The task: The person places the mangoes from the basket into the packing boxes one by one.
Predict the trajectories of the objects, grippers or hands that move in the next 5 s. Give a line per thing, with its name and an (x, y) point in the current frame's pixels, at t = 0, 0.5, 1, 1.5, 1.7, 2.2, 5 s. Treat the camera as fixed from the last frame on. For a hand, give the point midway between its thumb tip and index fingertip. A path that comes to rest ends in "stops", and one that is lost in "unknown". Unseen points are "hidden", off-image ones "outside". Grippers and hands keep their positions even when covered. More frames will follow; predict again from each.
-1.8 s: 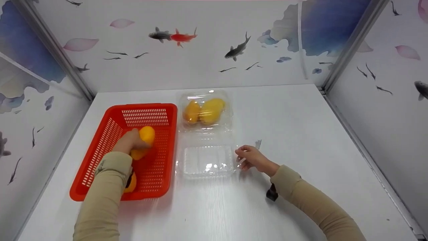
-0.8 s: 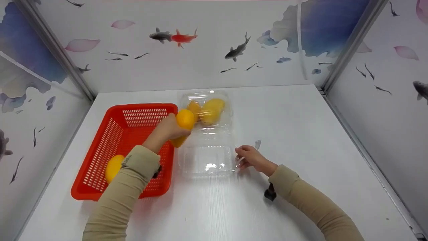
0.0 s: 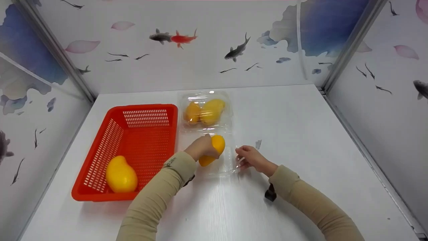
small orange-yellow mango: (212, 150) (220, 155) stops
left hand: (217, 150) (224, 153) (226, 156) (227, 158) (226, 154) (214, 130) unknown

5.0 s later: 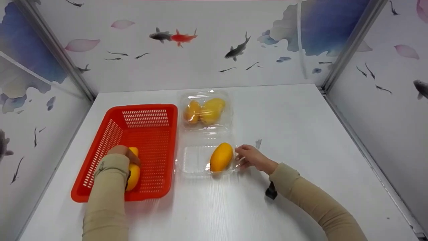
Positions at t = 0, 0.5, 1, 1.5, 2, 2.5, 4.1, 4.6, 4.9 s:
small orange-yellow mango: (221, 157) (221, 157) (221, 157) (221, 157) (221, 157) (221, 157) (234, 160) (241, 159) (241, 159)
large yellow mango: hidden hidden (160, 137) (195, 138) (198, 147) (201, 154) (213, 158) (217, 157) (218, 157)
clear plastic clamshell box: (208, 159) (208, 159) (208, 159) (208, 159) (208, 159) (208, 159) (222, 158) (227, 158) (228, 157)
right hand: (238, 152) (238, 152) (238, 152) (238, 153) (238, 153) (238, 153) (252, 153) (258, 150) (256, 131)

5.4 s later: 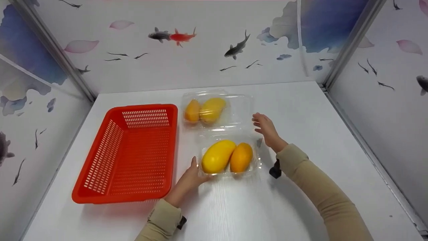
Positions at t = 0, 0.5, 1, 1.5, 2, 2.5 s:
small orange-yellow mango: (241, 158) (241, 158) (241, 158) (241, 156) (239, 152) (232, 148)
large yellow mango: (218, 156) (218, 156) (218, 156) (217, 155) (216, 151) (210, 148)
clear plastic clamshell box: (229, 156) (228, 155) (228, 155) (227, 153) (225, 149) (218, 146)
left hand: (207, 166) (200, 164) (199, 163) (204, 164) (203, 161) (197, 157)
right hand: (257, 117) (262, 144) (263, 161) (258, 163) (256, 158) (250, 153)

